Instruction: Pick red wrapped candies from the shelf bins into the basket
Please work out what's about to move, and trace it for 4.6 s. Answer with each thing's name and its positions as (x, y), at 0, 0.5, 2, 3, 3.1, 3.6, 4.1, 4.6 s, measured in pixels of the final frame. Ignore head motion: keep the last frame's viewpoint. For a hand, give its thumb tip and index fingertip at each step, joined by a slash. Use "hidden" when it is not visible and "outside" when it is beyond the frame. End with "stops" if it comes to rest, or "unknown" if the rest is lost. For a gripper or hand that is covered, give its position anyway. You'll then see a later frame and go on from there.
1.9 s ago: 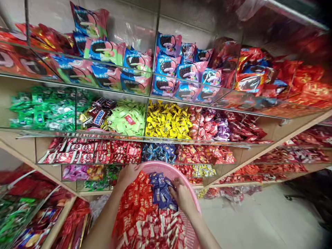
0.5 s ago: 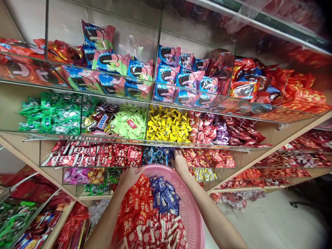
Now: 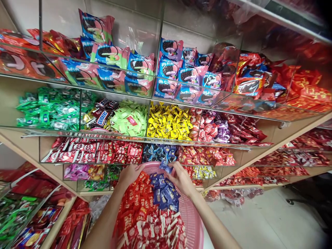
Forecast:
blue wrapped candy: (165, 167) (163, 188) hidden hidden hidden hidden hidden hidden
right hand: (169, 173)/(168, 166) (162, 196)/(161, 189) unknown

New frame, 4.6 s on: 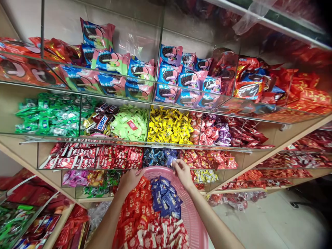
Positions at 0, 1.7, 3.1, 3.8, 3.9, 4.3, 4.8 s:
pink plastic basket: (160, 214) (160, 209) (160, 212) (160, 208) (160, 208) (160, 210) (159, 207)
blue wrapped candy: hidden hidden hidden hidden hidden (172, 162) (164, 187)
right hand: (174, 161)/(174, 165) (164, 145)/(166, 145) (172, 161)/(174, 166) unknown

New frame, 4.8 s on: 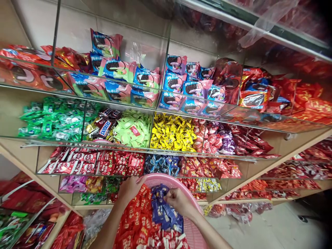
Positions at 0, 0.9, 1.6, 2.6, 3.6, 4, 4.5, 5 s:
pink plastic basket: (160, 219) (162, 220) (160, 226) (160, 226) (159, 225) (158, 230) (160, 232) (159, 232)
blue wrapped candy: hidden hidden (179, 182) (160, 190) hidden hidden hidden hidden
blue wrapped candy: hidden hidden hidden hidden (174, 164) (174, 187) (179, 185) (170, 186)
right hand: (164, 196)/(170, 201) (173, 161)/(168, 157) (179, 183)/(177, 181) (164, 191)/(158, 186) (170, 166)/(171, 160) (177, 185)/(172, 182) (179, 188)/(177, 184) (175, 184)/(173, 180)

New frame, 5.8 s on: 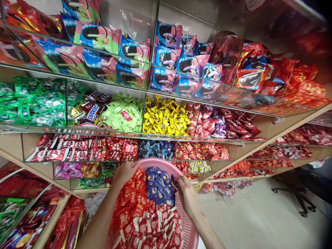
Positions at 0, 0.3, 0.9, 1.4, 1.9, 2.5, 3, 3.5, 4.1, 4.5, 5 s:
blue wrapped candy: hidden hidden hidden (173, 164) (173, 178) hidden hidden hidden hidden hidden hidden
right hand: (178, 185)/(173, 180) (177, 175)/(172, 171) (171, 147)/(167, 146) (178, 167)/(176, 168) (175, 176)/(175, 179) (173, 156)/(170, 157) (166, 146)/(163, 142) (170, 147)/(169, 143) (165, 173)/(160, 173) (163, 178)/(160, 176) (162, 180)/(161, 179)

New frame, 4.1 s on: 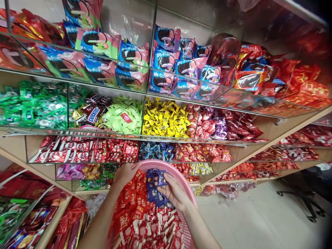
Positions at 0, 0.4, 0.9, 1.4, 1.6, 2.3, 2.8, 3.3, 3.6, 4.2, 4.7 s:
blue wrapped candy: (162, 180) (163, 180) (164, 183) (164, 167) (158, 173) hidden hidden hidden hidden hidden hidden
blue wrapped candy: hidden hidden hidden hidden hidden hidden hidden (176, 164) (175, 193) (168, 188) hidden
right hand: (164, 175)/(159, 175) (163, 180)/(160, 178) (162, 182)/(161, 181) (163, 168)/(160, 165) (158, 172)/(157, 167) (170, 152)/(168, 152) (170, 151)/(167, 150) (175, 168)/(171, 163) (178, 200)/(172, 193) (173, 197)/(169, 193) (167, 150)/(166, 149)

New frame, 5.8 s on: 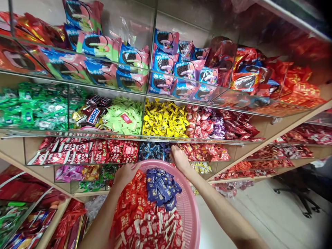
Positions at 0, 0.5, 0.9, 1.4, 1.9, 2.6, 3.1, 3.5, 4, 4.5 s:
pink plastic basket: (154, 209) (153, 210) (153, 211) (153, 208) (155, 202) (154, 205) (153, 207) (154, 207) (154, 202) (154, 202)
blue wrapped candy: (171, 156) (175, 189) (176, 197) hidden hidden hidden hidden hidden hidden hidden
blue wrapped candy: hidden hidden hidden hidden hidden (175, 159) (175, 185) hidden hidden hidden
right hand: (173, 153)/(171, 152) (181, 187)/(178, 190) (181, 191)/(177, 194) (172, 157)/(168, 158) (167, 148)/(164, 147) (174, 157)/(174, 159) (177, 191)/(180, 190) (172, 160)/(171, 163) (161, 140)/(161, 142) (165, 141)/(164, 143)

